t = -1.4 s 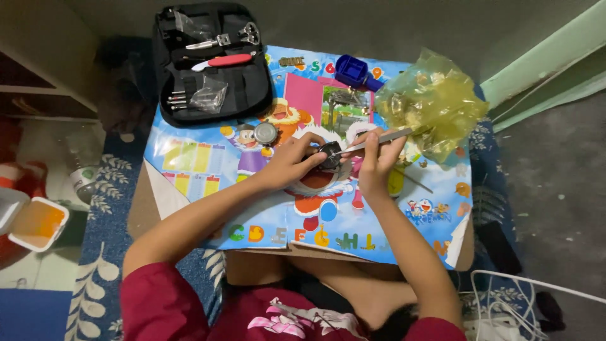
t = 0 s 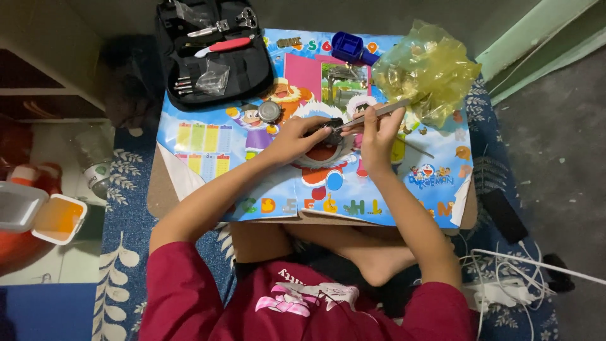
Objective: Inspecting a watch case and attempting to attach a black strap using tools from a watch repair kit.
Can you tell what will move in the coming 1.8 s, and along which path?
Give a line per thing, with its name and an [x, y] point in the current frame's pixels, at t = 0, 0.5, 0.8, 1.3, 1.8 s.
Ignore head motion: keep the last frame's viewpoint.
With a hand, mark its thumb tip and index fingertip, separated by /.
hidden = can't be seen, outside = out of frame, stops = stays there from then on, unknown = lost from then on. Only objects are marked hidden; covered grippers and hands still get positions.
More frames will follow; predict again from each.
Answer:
metal tweezers: [373, 115] [364, 120] [364, 120] [364, 123] [363, 136]
left hand: [326, 131]/[332, 124] [323, 137]/[325, 137] [322, 137]/[325, 136] [321, 134]/[325, 133] [322, 130]/[326, 132]
right hand: [373, 108]/[378, 107] [366, 110]/[369, 110] [363, 111]/[368, 109] [362, 114]/[366, 122] [353, 125]/[360, 142]

